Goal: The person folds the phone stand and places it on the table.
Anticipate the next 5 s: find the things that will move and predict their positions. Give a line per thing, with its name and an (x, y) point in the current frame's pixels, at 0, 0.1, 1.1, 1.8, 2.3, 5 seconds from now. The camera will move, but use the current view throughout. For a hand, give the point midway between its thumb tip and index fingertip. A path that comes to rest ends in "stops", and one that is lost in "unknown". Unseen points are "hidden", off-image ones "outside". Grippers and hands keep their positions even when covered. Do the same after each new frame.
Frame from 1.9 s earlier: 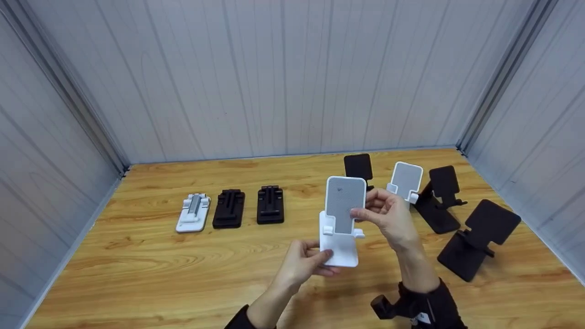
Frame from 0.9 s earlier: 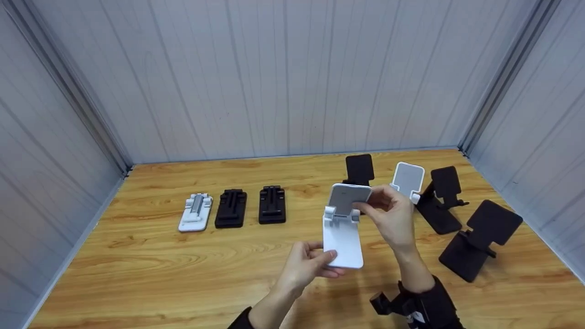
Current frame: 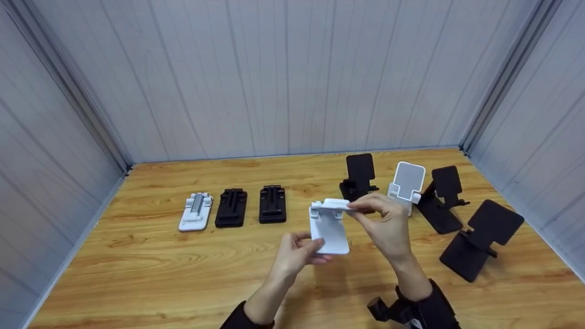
white folding phone stand: (329, 224) (325, 222) (319, 214) (327, 218) (333, 218) hidden
black folding phone stand: (359, 176) (359, 176) (359, 176) (359, 176) (359, 176) (345, 205)
left hand: (320, 237) (316, 233) (311, 227) (317, 228) (318, 225) unknown
right hand: (345, 206) (338, 211) (342, 203) (332, 204) (338, 206) (355, 190)

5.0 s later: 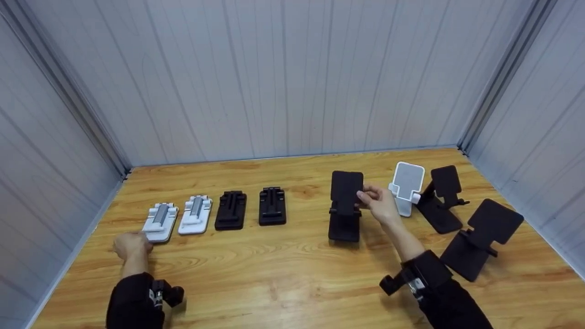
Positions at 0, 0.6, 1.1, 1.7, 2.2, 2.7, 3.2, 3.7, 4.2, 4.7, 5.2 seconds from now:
black folding phone stand: (346, 207) (345, 221) (343, 221) (338, 223) (339, 224) (341, 229) (338, 229) (338, 230) (340, 231) (338, 234) (333, 237)
right hand: (354, 191) (356, 204) (356, 202) (351, 206) (352, 207) (347, 217) (343, 217) (343, 210) (345, 207) (354, 198) (349, 209)

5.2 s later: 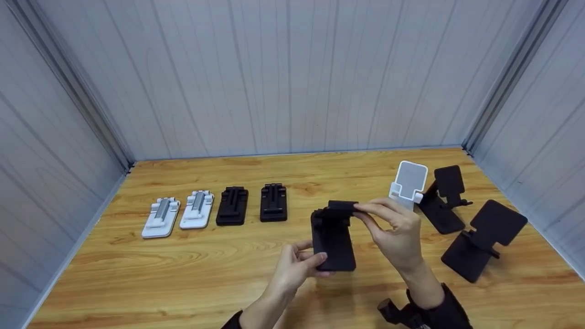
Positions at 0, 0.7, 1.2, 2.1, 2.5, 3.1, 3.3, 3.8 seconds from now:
black folding phone stand: (334, 235) (320, 227) (323, 225) (327, 227) (331, 223) (324, 228) (322, 232) (266, 242)
left hand: (323, 247) (310, 234) (312, 232) (314, 234) (312, 231) (308, 239) (305, 244) (246, 257)
right hand: (350, 207) (337, 233) (336, 236) (336, 214) (340, 210) (332, 220) (330, 224) (427, 193)

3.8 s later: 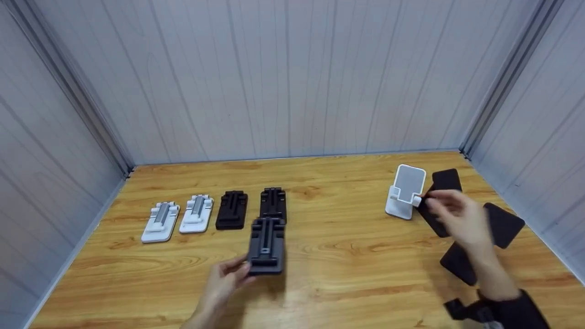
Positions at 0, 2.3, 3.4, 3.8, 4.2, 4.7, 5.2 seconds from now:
black folding phone stand: (266, 246) (137, 276) stops
black folding phone stand: (489, 237) (458, 235) (360, 227) (345, 225) (342, 225) stops
left hand: (246, 261) (106, 276) (295, 229) (325, 240) (327, 247) (324, 246) (323, 244)
right hand: (425, 197) (484, 216) (380, 197) (361, 195) (346, 204) (342, 210) (342, 205)

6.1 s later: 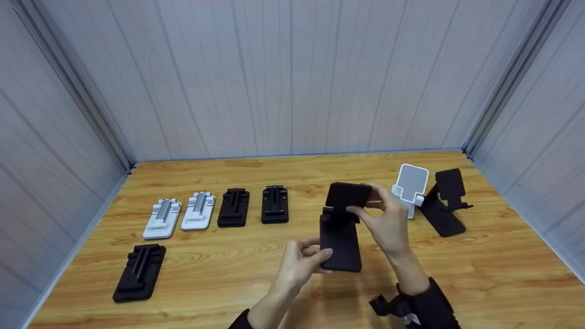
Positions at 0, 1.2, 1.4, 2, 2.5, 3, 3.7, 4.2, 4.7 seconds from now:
black folding phone stand: (343, 226) (328, 231) (322, 228) (319, 223) (327, 224) (325, 224) (331, 218) (329, 222) (308, 231)
left hand: (326, 243) (312, 234) (307, 230) (305, 226) (309, 228) (310, 228) (312, 223) (311, 231) (290, 240)
right hand: (352, 195) (346, 214) (340, 225) (335, 230) (342, 206) (332, 211) (341, 208) (334, 214) (371, 196)

